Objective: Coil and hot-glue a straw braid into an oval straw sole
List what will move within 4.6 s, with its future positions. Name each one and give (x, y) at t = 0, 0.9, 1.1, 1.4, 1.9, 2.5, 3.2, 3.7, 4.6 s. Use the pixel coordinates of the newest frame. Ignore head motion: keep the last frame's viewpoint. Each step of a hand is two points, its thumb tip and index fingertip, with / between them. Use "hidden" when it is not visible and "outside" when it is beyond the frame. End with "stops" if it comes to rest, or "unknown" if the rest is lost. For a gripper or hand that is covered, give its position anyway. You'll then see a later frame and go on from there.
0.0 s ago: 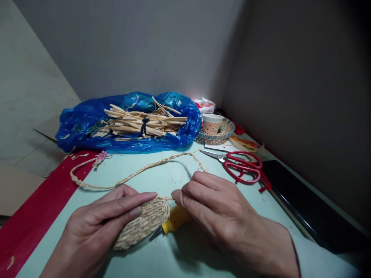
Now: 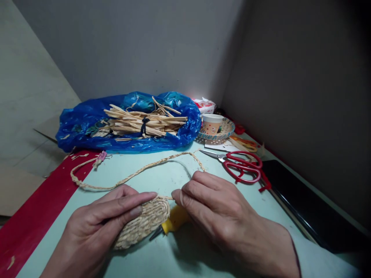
oval sole of coiled straw braid: (141, 223) (142, 216) (142, 216) (144, 215) (146, 211) (146, 221) (139, 239) (142, 242) (145, 237)
left hand: (143, 206)/(148, 198) (136, 202)/(141, 193) (140, 199)/(144, 191) (142, 198)/(149, 191) (140, 201)/(151, 188) (144, 206)/(157, 189) (146, 210)/(150, 203) (150, 210)/(153, 203) (152, 197)/(151, 185)
right hand: (183, 201)/(175, 204) (183, 204)/(170, 200) (182, 205)/(170, 200) (172, 207)/(172, 215) (166, 209)/(163, 200) (169, 200)/(163, 198) (170, 209)/(161, 207) (176, 208)/(166, 216) (164, 210)/(158, 203)

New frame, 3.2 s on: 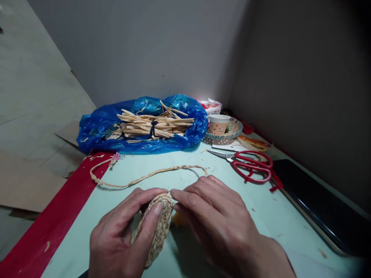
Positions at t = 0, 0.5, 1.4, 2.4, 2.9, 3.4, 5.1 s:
oval sole of coiled straw braid: (155, 228) (158, 231) (160, 227) (163, 232) (166, 219) (164, 232) (149, 191)
left hand: (160, 204)/(163, 197) (163, 203)/(165, 198) (165, 192)/(163, 181) (163, 186)/(171, 196) (175, 203)/(177, 200) (172, 210)/(167, 200) (150, 183)/(148, 183)
right hand: (182, 202)/(173, 201) (188, 201)/(178, 209) (177, 204)/(170, 197) (177, 201)/(179, 210) (181, 197)/(171, 183) (177, 211)/(171, 213) (183, 198)/(168, 185)

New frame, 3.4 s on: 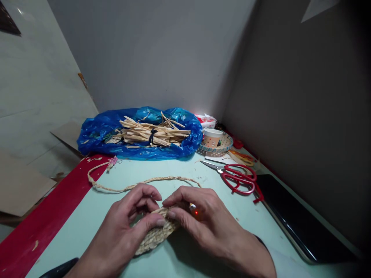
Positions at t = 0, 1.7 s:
oval sole of coiled straw braid: (155, 232) (146, 192)
left hand: (164, 212)/(160, 202) (148, 185)/(145, 185)
right hand: (169, 212)/(163, 215) (175, 200)/(163, 188)

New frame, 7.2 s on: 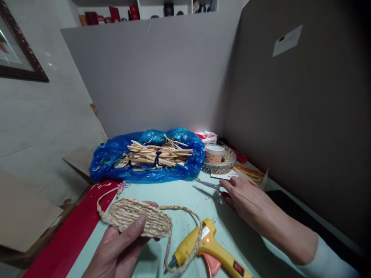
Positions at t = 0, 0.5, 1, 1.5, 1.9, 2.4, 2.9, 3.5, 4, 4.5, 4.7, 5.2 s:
oval sole of coiled straw braid: hidden (158, 224) (169, 215) (172, 212) (172, 214) (170, 223) (173, 215) (170, 237) outside (173, 277) (171, 272) (170, 271)
red-handled scissors: (225, 192) (228, 199) stops
right hand: (234, 193)/(222, 190) (187, 222)/(183, 225) (186, 216)/(194, 223) (190, 212)/(199, 220) (191, 215)/(200, 220) (195, 224)/(203, 238) (192, 213)/(200, 222) (190, 216)/(197, 225) (178, 243)/(185, 257) (193, 210)/(184, 220) (206, 191)/(207, 208) (197, 206)/(224, 229)

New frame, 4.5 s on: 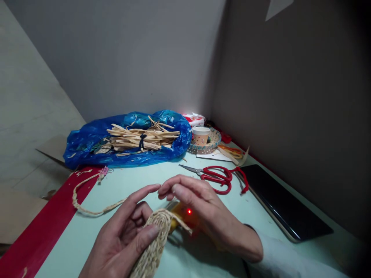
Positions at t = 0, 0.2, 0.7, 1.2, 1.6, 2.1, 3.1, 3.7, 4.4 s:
oval sole of coiled straw braid: (151, 247) (147, 244) (145, 244) (143, 244) (147, 243) (147, 246) (141, 210) (149, 219) (167, 257)
left hand: (158, 215)/(155, 189) (155, 210)/(152, 191) (154, 210)/(151, 206) (149, 208)/(152, 201) (152, 208)/(150, 207) (152, 210)/(151, 210) (120, 188)/(120, 185) (132, 197)/(136, 194) (154, 220)/(157, 231)
right hand: (171, 186)/(162, 196) (185, 167)/(186, 183) (175, 182)/(201, 200) (170, 200)/(160, 200) (164, 212)/(157, 213) (168, 214)/(162, 224) (154, 213)/(155, 210) (158, 219)/(166, 227) (147, 193)/(157, 204)

